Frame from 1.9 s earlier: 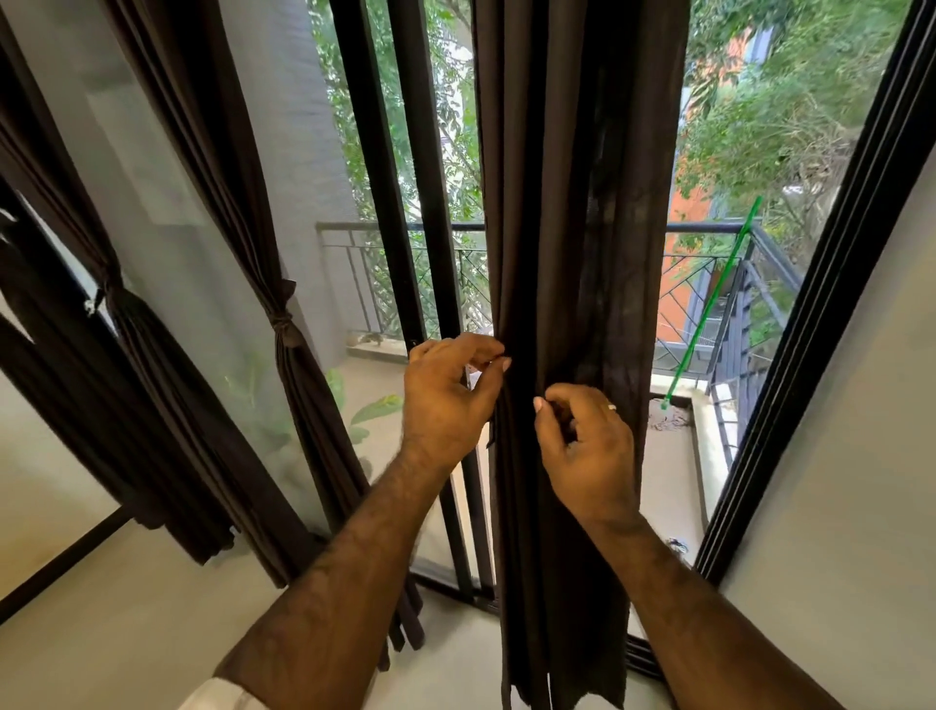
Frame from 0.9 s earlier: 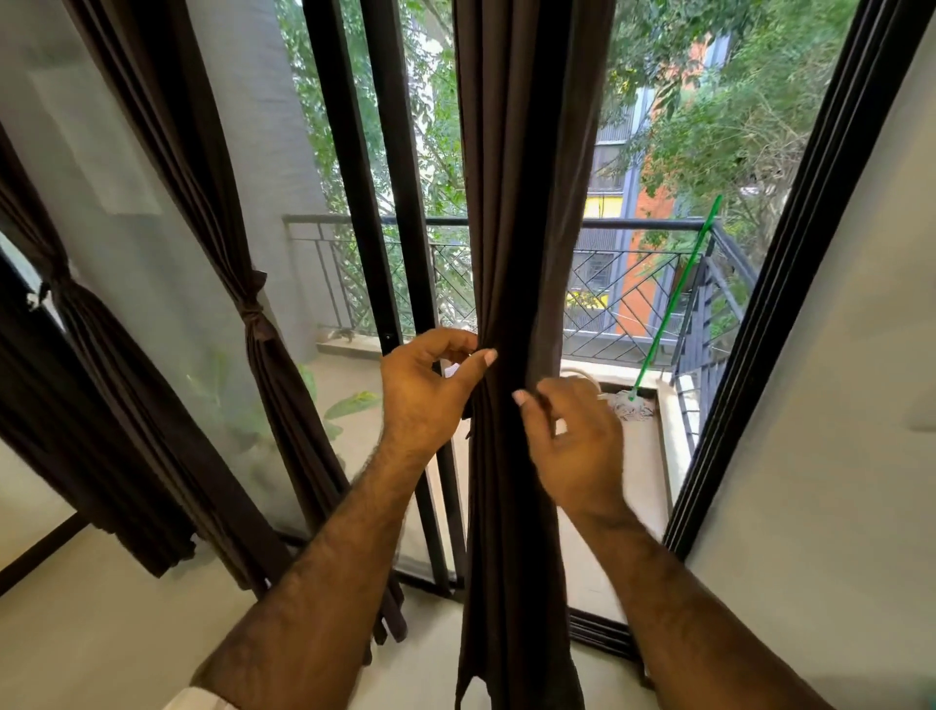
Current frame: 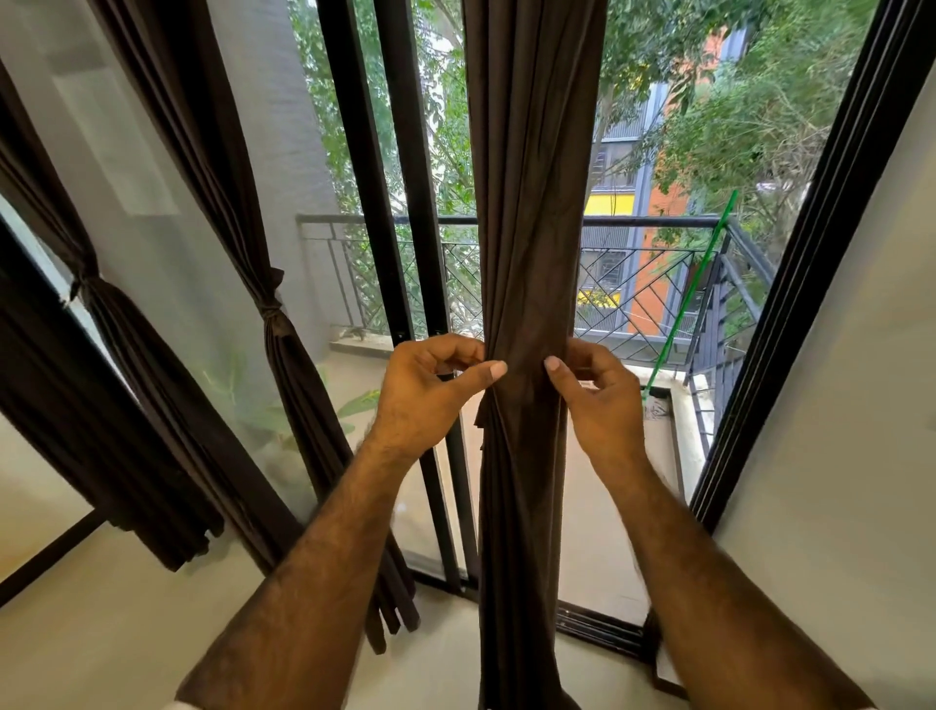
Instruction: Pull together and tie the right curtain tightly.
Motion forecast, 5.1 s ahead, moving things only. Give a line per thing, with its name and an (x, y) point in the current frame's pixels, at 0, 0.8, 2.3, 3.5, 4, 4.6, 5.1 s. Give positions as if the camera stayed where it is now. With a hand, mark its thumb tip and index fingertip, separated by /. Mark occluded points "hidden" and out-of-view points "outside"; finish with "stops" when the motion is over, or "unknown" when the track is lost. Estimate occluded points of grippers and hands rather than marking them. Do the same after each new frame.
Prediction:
dark brown curtain: (526, 351) (534, 351) (491, 364) (481, 357) (526, 341) (545, 342) (525, 339)
left hand: (497, 364)/(488, 368) (511, 367)/(496, 366) (456, 363)/(453, 365) (448, 350)/(432, 373) (486, 353)/(466, 378) (549, 355)/(517, 378) (503, 355)/(487, 368)
right hand: (553, 361)/(560, 347) (520, 380)/(528, 383) (480, 423)/(478, 378) (479, 394)/(476, 373) (517, 390)/(517, 375) (536, 432)/(525, 384) (559, 343)/(570, 340)

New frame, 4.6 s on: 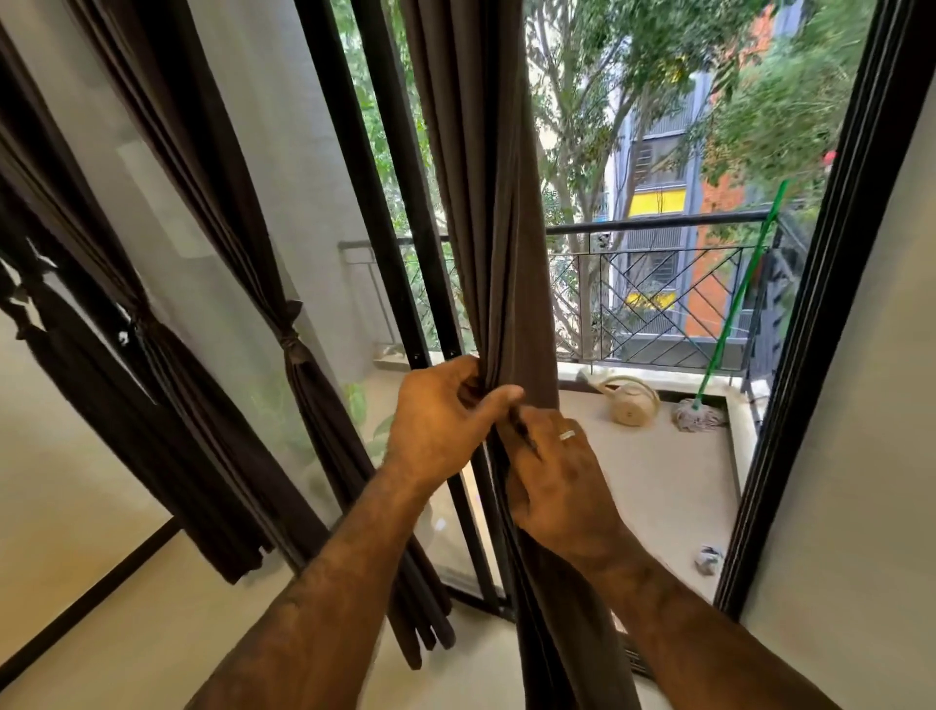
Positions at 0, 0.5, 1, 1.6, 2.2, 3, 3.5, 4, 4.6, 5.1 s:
dark brown curtain: (518, 366) (502, 363) (478, 360) (463, 355) (457, 352) (459, 360) (456, 365) (449, 367) (473, 366) (480, 363)
left hand: (518, 380)/(485, 405) (477, 380)/(463, 394) (470, 376)/(464, 374) (447, 370)/(436, 382) (455, 379)/(447, 385) (460, 370)/(460, 368) (461, 378)/(466, 377) (449, 388)/(450, 401) (463, 382)/(459, 404) (475, 381)/(472, 392)
right hand: (515, 457)/(503, 408) (542, 365)/(549, 362) (481, 434)/(482, 394) (503, 392)/(502, 391) (494, 405)/(484, 390) (481, 399)/(487, 402) (479, 407)/(473, 404) (468, 418)/(478, 407) (465, 431)/(463, 402) (466, 434)/(467, 415)

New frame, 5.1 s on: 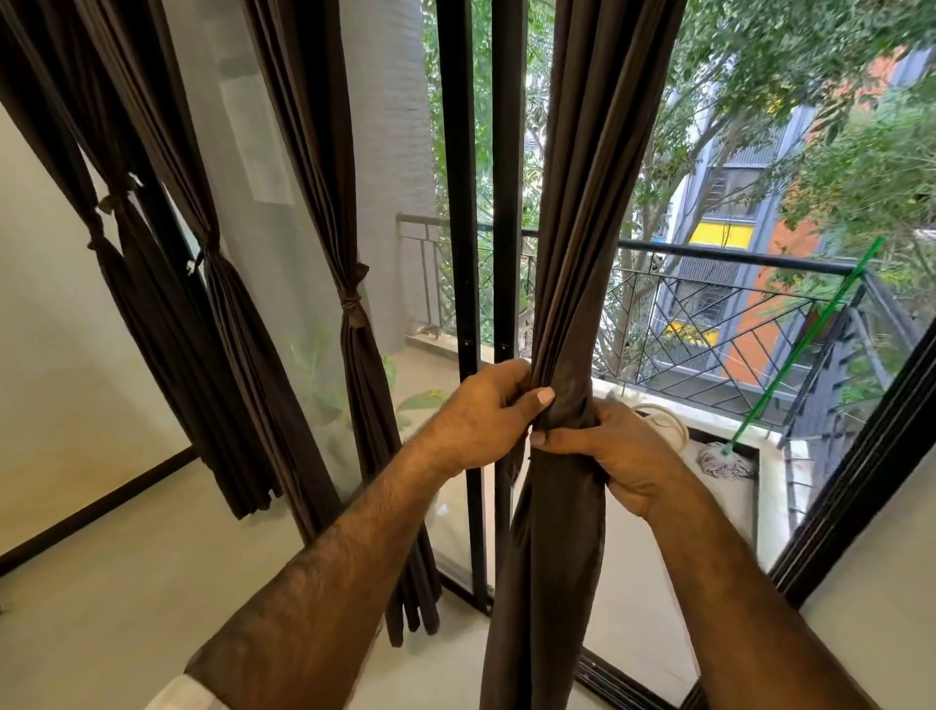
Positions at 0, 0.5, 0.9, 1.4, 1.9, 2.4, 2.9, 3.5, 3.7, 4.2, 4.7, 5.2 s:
dark brown curtain: (562, 369) (565, 368) (576, 364) (590, 369) (598, 369) (583, 375) (580, 375) (573, 390) (574, 389) (567, 385) (570, 377) (588, 366)
left hand: (555, 387)/(545, 396) (549, 381)/(550, 379) (556, 381)/(534, 372) (549, 404)/(575, 385) (582, 415)/(591, 421) (580, 376)/(580, 373) (581, 365)/(588, 362) (565, 385)/(597, 356) (578, 408)/(598, 353) (550, 403)/(557, 383) (556, 431)/(549, 410) (550, 388)/(567, 380)
right hand: (535, 440)/(533, 419) (587, 416)/(591, 410) (598, 412)/(590, 398) (598, 421)/(599, 397) (586, 434)/(591, 415) (607, 435)/(625, 405) (602, 389)/(622, 349) (600, 407)/(600, 400) (598, 395)/(619, 397) (599, 414)/(599, 399) (589, 378)/(584, 375) (615, 363)/(598, 385)

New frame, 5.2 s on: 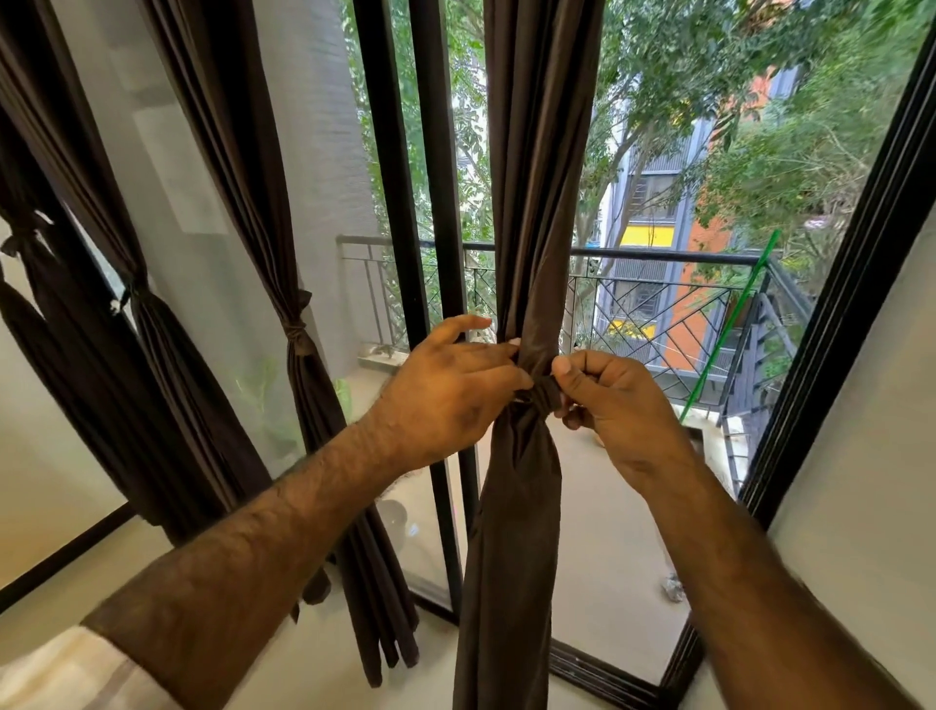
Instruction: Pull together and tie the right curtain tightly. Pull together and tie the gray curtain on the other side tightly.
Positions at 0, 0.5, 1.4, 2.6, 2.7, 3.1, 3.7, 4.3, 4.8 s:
dark brown curtain: (534, 366) (515, 385) outside outside outside hidden hidden hidden hidden
left hand: (504, 392)/(518, 382) (495, 410)/(503, 414) (582, 601)/(573, 590) outside unknown
right hand: (559, 361)/(547, 384) (566, 345)/(566, 369) (656, 643)/(661, 674) unknown

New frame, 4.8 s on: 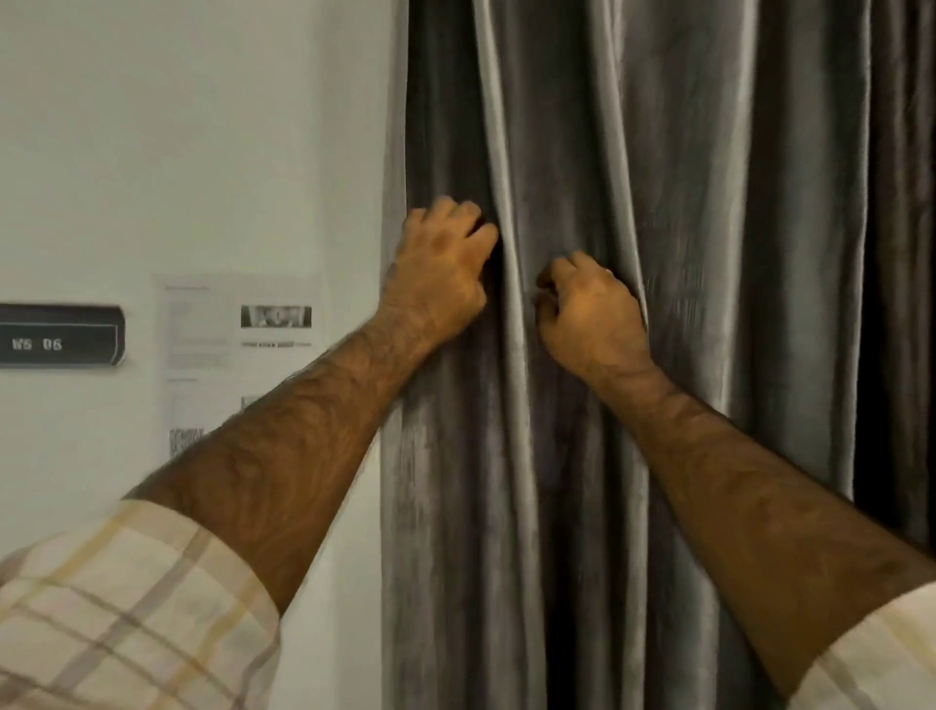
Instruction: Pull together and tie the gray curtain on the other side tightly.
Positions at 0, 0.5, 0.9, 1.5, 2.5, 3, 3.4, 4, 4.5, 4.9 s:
gray eyelet curtain: (600, 366) (578, 213) (559, 189) (557, 181) (502, 152) (466, 126) (465, 126) (448, 188) (473, 273) (486, 405)
left hand: (462, 276)/(474, 254) (356, 76)/(356, 58) (369, 45)/(377, 30) (428, 13)/outside outside outside outside outside/(413, 37) (323, 146)/(391, 209) (367, 344)/(421, 391)
right hand: (543, 296)/(550, 289) (558, 62)/(608, 11) (489, 36)/outside (636, 42)/(660, 25) outside outside outside (600, 6)/(560, 33) (591, 190)/(571, 204) (586, 366)/(539, 383)

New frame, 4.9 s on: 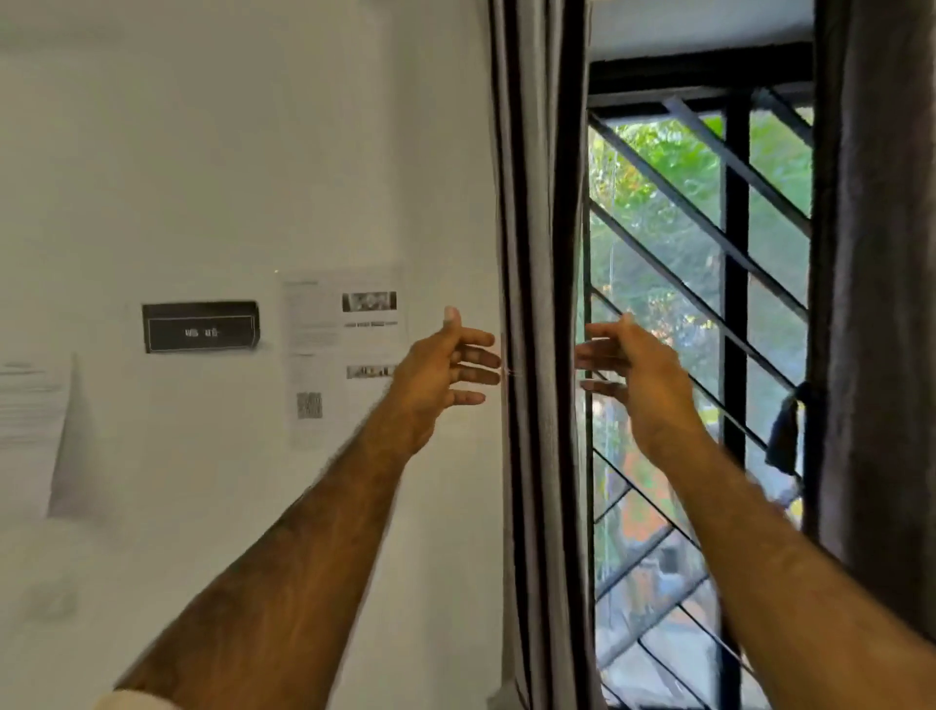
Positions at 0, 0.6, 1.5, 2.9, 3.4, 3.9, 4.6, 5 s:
gray eyelet curtain: (544, 359) (559, 503) (522, 559) (567, 655) (582, 681) (582, 682) (572, 690) (595, 683)
left hand: (450, 309)/(492, 345) (534, 581)/(522, 570) (450, 654)/(448, 659) outside outside outside outside outside
right hand: (628, 317)/(588, 333) (586, 564)/(585, 563) (483, 662)/(493, 651) outside outside outside outside outside

